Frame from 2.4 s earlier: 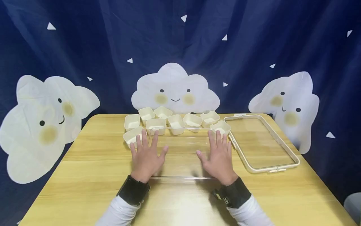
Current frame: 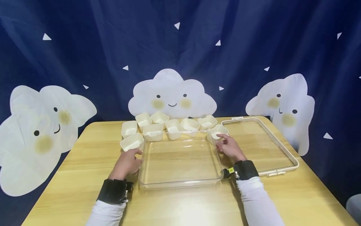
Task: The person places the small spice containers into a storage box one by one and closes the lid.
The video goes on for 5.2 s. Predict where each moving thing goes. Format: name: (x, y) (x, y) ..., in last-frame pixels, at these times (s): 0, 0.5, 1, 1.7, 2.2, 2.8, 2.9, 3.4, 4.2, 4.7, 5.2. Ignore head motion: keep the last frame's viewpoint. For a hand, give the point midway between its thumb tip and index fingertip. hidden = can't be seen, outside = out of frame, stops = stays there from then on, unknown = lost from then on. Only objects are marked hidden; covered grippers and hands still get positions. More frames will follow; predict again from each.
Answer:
right hand: (216, 139) (215, 141) (215, 141) (216, 140) (218, 140) (222, 141) (222, 141) (224, 140) (225, 139) stops

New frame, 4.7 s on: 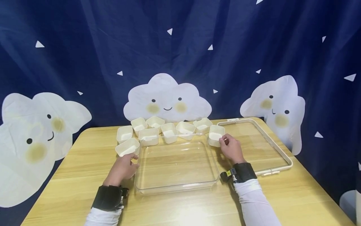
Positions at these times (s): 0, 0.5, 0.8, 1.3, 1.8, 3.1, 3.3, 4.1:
small cream spice container: (217, 136) (217, 134) (217, 134) (217, 135) (217, 134) (218, 134) (216, 135) (210, 134)

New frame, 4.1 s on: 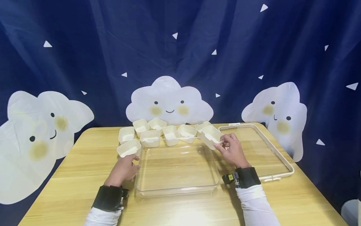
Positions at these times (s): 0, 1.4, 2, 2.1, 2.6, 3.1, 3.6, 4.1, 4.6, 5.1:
small cream spice container: (212, 137) (207, 135) (204, 136) (204, 136) (203, 138) (200, 139) (199, 142) (198, 142) (198, 144) (198, 145)
right hand: (217, 145) (214, 140) (212, 142) (212, 142) (211, 143) (210, 144) (208, 146) (207, 147) stops

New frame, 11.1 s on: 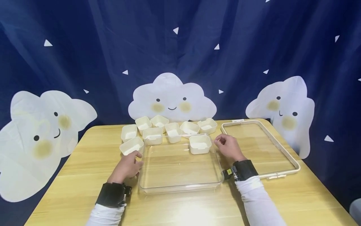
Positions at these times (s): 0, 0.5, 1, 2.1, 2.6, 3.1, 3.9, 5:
small cream spice container: (208, 126) (208, 126) (208, 126) (207, 126) (208, 126) (211, 127) (214, 128) (214, 129)
right hand: (215, 142) (218, 136) (212, 131) (204, 132) (208, 132) (215, 132) (220, 132) (222, 132)

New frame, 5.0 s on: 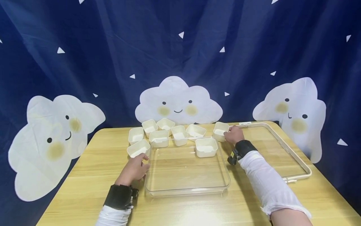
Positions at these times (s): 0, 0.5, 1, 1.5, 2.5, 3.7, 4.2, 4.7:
right hand: (228, 135) (228, 134) (228, 134) (228, 132) (230, 133) (232, 130) stops

